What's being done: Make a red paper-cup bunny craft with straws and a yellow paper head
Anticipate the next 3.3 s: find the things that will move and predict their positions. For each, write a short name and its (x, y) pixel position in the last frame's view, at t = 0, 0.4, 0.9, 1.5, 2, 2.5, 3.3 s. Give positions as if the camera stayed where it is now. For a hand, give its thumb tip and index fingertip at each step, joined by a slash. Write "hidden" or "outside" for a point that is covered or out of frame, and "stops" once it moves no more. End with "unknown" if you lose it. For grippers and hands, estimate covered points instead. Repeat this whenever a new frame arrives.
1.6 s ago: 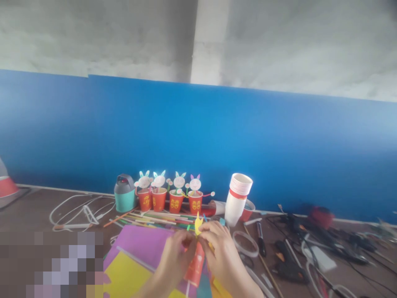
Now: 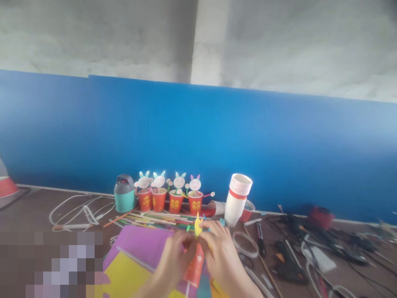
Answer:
small yellow paper cutout: (195, 232) (194, 230) (192, 229) (198, 235) (200, 236) (204, 227) hidden
left hand: (193, 244)/(195, 253) (194, 244)/(195, 253) (191, 232)/(189, 243) (196, 233)/(194, 236) (198, 237)/(195, 245) (193, 236)/(189, 238) (200, 246)/(203, 239)
right hand: (204, 238)/(198, 246) (205, 239)/(198, 245) (217, 239)/(214, 240) (203, 236)/(202, 241) (199, 240)/(201, 242) (207, 226)/(203, 220) (206, 233)/(201, 236)

